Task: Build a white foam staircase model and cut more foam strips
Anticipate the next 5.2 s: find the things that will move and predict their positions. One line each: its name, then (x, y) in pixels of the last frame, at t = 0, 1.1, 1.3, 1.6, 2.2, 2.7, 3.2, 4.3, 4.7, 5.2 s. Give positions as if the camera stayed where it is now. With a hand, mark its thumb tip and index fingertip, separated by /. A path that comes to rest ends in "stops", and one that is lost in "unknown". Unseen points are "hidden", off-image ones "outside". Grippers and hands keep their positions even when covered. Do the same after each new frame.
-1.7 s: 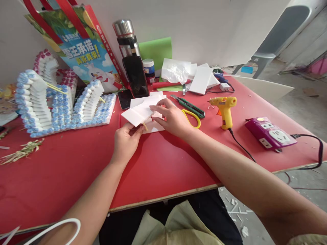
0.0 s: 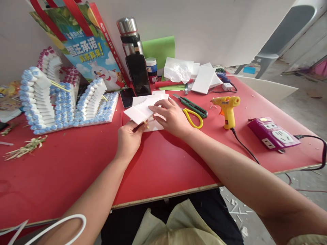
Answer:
left hand: (147, 125)/(147, 121) (147, 125)/(147, 122) (147, 125)/(147, 122) (147, 126)/(146, 122) (144, 124)/(145, 122) (145, 123)/(146, 122) (141, 126)/(145, 122) (129, 132)/(132, 120) (131, 132)/(134, 122) (134, 126)/(133, 120)
right hand: (157, 115)/(148, 109) (157, 115)/(149, 109) (157, 116)/(148, 110) (156, 116)/(148, 109) (156, 116)/(148, 109) (156, 116)/(149, 109) (156, 116)/(149, 109) (157, 121)/(137, 117) (172, 117)/(168, 117) (167, 112)/(167, 110)

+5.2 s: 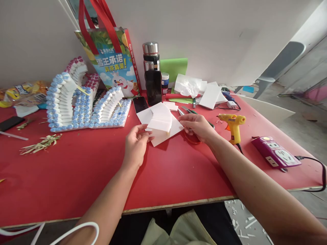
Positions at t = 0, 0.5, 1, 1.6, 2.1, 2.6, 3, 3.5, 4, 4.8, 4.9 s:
white foam staircase model: (160, 123) (158, 124) (161, 121) (161, 113) (158, 121) (148, 110) (151, 110) (147, 110) (140, 111) (145, 116) (153, 118)
left hand: (150, 132)/(148, 126) (150, 134)/(148, 125) (145, 128)/(141, 122) (146, 123)/(149, 130) (152, 127)/(154, 129) (154, 127)/(154, 129) (156, 128)/(155, 128) (154, 127)/(152, 130) (150, 124)/(150, 125) (154, 126)/(153, 127) (160, 128)/(157, 129)
right hand: (180, 122)/(179, 120) (179, 127)/(179, 121) (181, 119)/(181, 118) (182, 118)/(186, 119) (182, 113)/(181, 118) (177, 119)/(178, 127) (176, 127)/(181, 129) (177, 121)/(179, 127) (176, 127)/(171, 121) (203, 99)/(211, 96) (203, 99)/(212, 93)

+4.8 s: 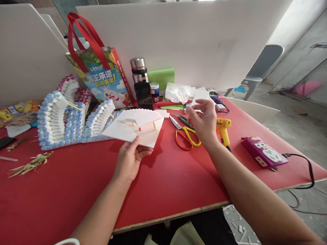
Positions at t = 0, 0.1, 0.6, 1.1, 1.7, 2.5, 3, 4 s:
white foam staircase model: (135, 127) (144, 128) (148, 132) stops
crumpled white tissue: (177, 93) (177, 93) (177, 93) (177, 93) (176, 91) (182, 154) (171, 167) (188, 117)
left hand: (143, 137)/(143, 137) (149, 138)/(148, 139) (146, 144)/(142, 153) (134, 145)/(128, 145) (123, 145)/(118, 148) (186, 178)/(189, 154) (180, 173)/(186, 172) (161, 160)/(164, 159)
right hand: (187, 107)/(196, 104) (188, 108)/(197, 101) (186, 111)/(189, 106) (181, 109)/(186, 100) (182, 97)/(187, 86) (189, 171)/(194, 183) (184, 177)/(185, 186) (203, 109)/(201, 113)

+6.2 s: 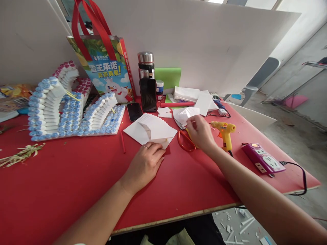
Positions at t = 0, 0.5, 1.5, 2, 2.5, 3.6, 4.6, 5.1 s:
thin red stick: (123, 142) (123, 142) (123, 142) (123, 142) (122, 137) (150, 141) stops
left hand: (162, 156)/(166, 153) (162, 155)/(167, 154) (160, 156)/(167, 153) (154, 156)/(161, 154) (125, 141)/(121, 138) (152, 148)/(153, 145) (153, 146)/(152, 144) (152, 145)/(153, 144)
right hand: (189, 123)/(188, 124) (206, 128)/(213, 145) (182, 138)/(178, 143) (176, 135)/(172, 131) (176, 135)/(174, 136) (182, 129)/(187, 136) (180, 131)/(189, 140) (180, 132)/(189, 141)

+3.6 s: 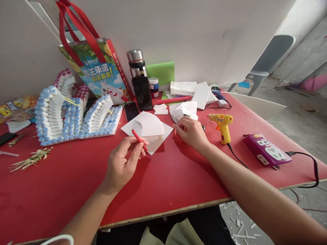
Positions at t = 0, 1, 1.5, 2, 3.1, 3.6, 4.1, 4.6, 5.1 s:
thin red stick: (139, 140) (142, 140) (143, 139) (143, 140) (142, 141) (160, 149) (167, 151) (165, 154) (175, 155)
left hand: (143, 147)/(144, 144) (145, 144)/(146, 142) (144, 144)/(146, 143) (144, 142)/(148, 141) (144, 143)/(148, 143) (160, 148)/(166, 150) (174, 157)/(178, 157) (173, 161)/(176, 161) (166, 161)/(173, 156)
right hand: (176, 126)/(181, 132) (174, 128)/(184, 136) (174, 129)/(183, 137) (173, 130)/(181, 138) (175, 128)/(183, 137) (182, 142)/(187, 151) (176, 159)/(172, 156) (173, 157)/(171, 158) (181, 158)/(179, 160)

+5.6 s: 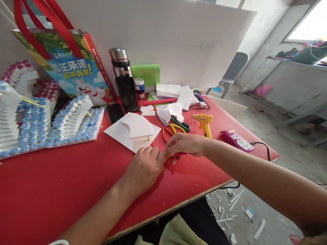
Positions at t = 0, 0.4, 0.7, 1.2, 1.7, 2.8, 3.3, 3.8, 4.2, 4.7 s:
thin red stick: (168, 157) (174, 155) (170, 151) (167, 140) (173, 132) (179, 139) hidden hidden hidden hidden
scissors with red and yellow handles: (171, 129) (171, 129) (172, 132) (194, 145) (208, 156) (201, 159) (198, 156) (187, 141) (180, 134) (182, 140)
left hand: (159, 158)/(159, 162) (157, 160)/(157, 164) (158, 158)/(156, 163) (163, 150)/(163, 163) (170, 144)/(171, 154) (175, 150)/(178, 156) (173, 150)/(176, 155) (110, 141)/(111, 143) (104, 135)/(101, 144) (114, 135)/(112, 142)
right hand: (168, 154)/(170, 158) (177, 135)/(179, 132) (177, 139)/(177, 134) (207, 166)/(201, 161) (205, 170)/(213, 167) (190, 170)/(211, 169) (189, 161)/(205, 166) (179, 140)/(196, 149) (177, 133)/(186, 137) (160, 122)/(159, 126)

